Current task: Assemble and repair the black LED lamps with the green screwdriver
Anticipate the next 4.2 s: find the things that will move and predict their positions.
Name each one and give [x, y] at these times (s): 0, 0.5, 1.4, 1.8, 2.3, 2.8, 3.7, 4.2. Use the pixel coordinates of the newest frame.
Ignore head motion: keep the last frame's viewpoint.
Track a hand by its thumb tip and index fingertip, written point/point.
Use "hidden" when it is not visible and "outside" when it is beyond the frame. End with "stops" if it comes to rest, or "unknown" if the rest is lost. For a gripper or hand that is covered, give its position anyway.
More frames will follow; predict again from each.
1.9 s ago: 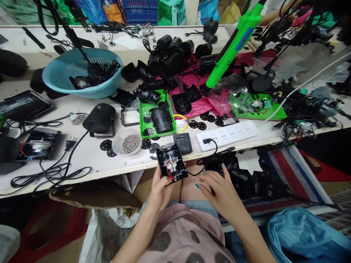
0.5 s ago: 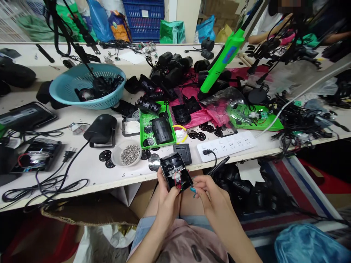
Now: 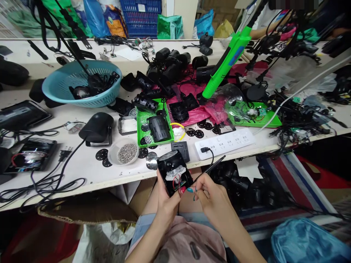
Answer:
black lamp housing half shell: [174, 172] [177, 175] [181, 182] [180, 196] [187, 209] [190, 239] [184, 208] [183, 183]
silver LED module with wired circuit board: [175, 172] [177, 175] [182, 180] [180, 194] [184, 206] [186, 233] [188, 210] [185, 186]
perforated pattern disc: hidden hidden hidden hidden [172, 203] [172, 232] [174, 194] [180, 163]
right hand: [200, 190]/[197, 192] [198, 188]/[196, 191] [233, 159]/[232, 156] [200, 144]/[208, 143] unknown

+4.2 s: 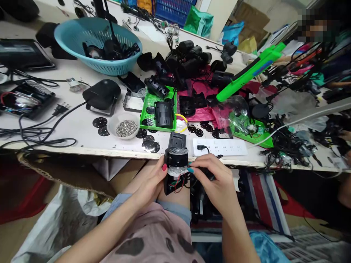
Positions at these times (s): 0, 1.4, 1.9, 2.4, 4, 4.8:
black lamp housing half shell: [176, 168] [181, 163] [173, 166] hidden [163, 161] [167, 171]
green electric screwdriver: [250, 72] [250, 72] [250, 72] [250, 72] [248, 133] [258, 139]
silver LED module with wired circuit board: [177, 172] [181, 163] [173, 168] hidden [159, 172] hidden
perforated pattern disc: [177, 151] [180, 148] [177, 150] [203, 126] hidden hidden
left hand: [166, 164]/[172, 153] [174, 154]/[177, 151] [168, 150]/[175, 148] unknown
right hand: [194, 168]/[191, 169] [195, 155]/[194, 152] [187, 155]/[183, 160] [209, 129]/[206, 132] [257, 133]/[241, 111] [313, 163]/[216, 130]

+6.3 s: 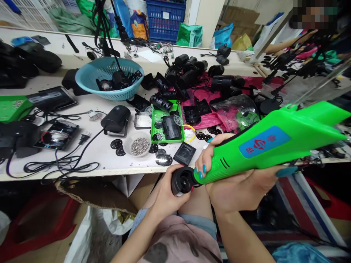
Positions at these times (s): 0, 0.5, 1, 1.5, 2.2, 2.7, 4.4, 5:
black lamp housing half shell: [183, 180] [182, 182] [184, 185] [180, 187] [180, 186] [178, 186] [164, 178] [177, 185]
green electric screwdriver: [263, 145] [253, 142] [258, 151] [284, 119] [240, 67] stops
silver LED module with wired circuit board: hidden hidden [185, 199] [181, 197] [181, 197] [179, 196] [164, 182] [178, 189]
left hand: [189, 189]/[183, 168] [185, 186]/[184, 172] [187, 187]/[187, 177] [180, 183]/[182, 173] [181, 183]/[184, 175] [177, 182]/[181, 174] [153, 167]/[164, 164] [166, 207]/[180, 170]
right hand: [289, 161]/[217, 141] [276, 153]/[220, 140] [289, 167]/[223, 148] [281, 137]/[263, 118] [190, 192]/[185, 189] [189, 191]/[183, 191] [172, 106]/[168, 101] [202, 191]/[196, 187]

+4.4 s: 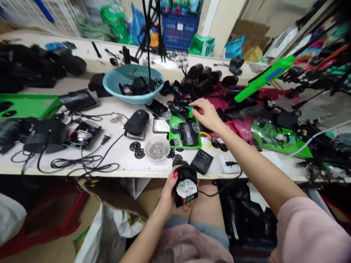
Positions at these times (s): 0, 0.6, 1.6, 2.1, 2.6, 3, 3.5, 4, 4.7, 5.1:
black lamp housing half shell: [185, 184] [203, 193] [149, 164] [132, 154] stops
silver LED module with wired circuit board: [186, 188] [207, 198] [207, 159] [205, 157] [207, 161] [200, 154] [200, 162] [201, 162] [202, 160] [200, 159]
left hand: [176, 173]/[184, 170] [205, 216]/[207, 178] unknown
right hand: [193, 113]/[189, 109] [228, 202]/[224, 197] [212, 155]/[211, 156] [214, 149]/[210, 148] [211, 186]/[207, 179] [220, 172]/[213, 167] [207, 170]/[198, 150] [203, 168]/[201, 152] [206, 161]/[199, 153] [205, 159]/[196, 151]

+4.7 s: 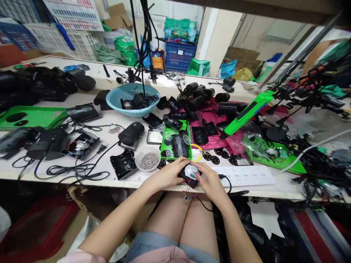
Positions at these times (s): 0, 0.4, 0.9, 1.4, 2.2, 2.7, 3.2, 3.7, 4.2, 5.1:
green electric screwdriver: [248, 114] [248, 114] [248, 114] [248, 114] [248, 114] [246, 134] [215, 147] [214, 153] [206, 152] [239, 160]
left hand: [183, 181]/[194, 164] [187, 182]/[187, 166] [189, 182]/[190, 165] [184, 183]/[190, 164] [190, 173]/[195, 167] [194, 178]/[197, 168] [194, 178]/[200, 169] [194, 179]/[200, 170] [193, 179]/[198, 171] [182, 178]/[185, 176]
right hand: [195, 173]/[189, 164] [194, 171]/[185, 162] [197, 174]/[188, 164] [204, 175]/[197, 161] [237, 136]/[241, 129] [235, 138]/[229, 134] [232, 155]/[199, 143] [231, 163]/[205, 150] [223, 164]/[201, 150] [268, 178]/[225, 149]

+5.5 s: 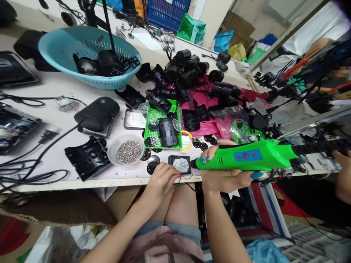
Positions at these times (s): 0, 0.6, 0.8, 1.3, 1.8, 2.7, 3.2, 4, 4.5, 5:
green electric screwdriver: [245, 157] [241, 155] [249, 159] [249, 159] [268, 167] [289, 178] [278, 169] [263, 163] [265, 158] hidden
left hand: [178, 175]/[180, 176] [179, 175]/[181, 177] [175, 175]/[178, 176] [174, 177]/[175, 174] [170, 174]/[171, 172] [173, 178]/[172, 168] [180, 171]/[180, 155] [185, 169]/[183, 156] [185, 167]/[183, 158] [183, 182]/[186, 171]
right hand: [261, 171]/[221, 142] [259, 169]/[218, 146] [276, 176]/[225, 146] [273, 175]/[224, 148] [299, 191]/[234, 148] [322, 198]/[251, 154] [278, 162]/[258, 151] [278, 156]/[265, 146] [266, 141]/[247, 136] unknown

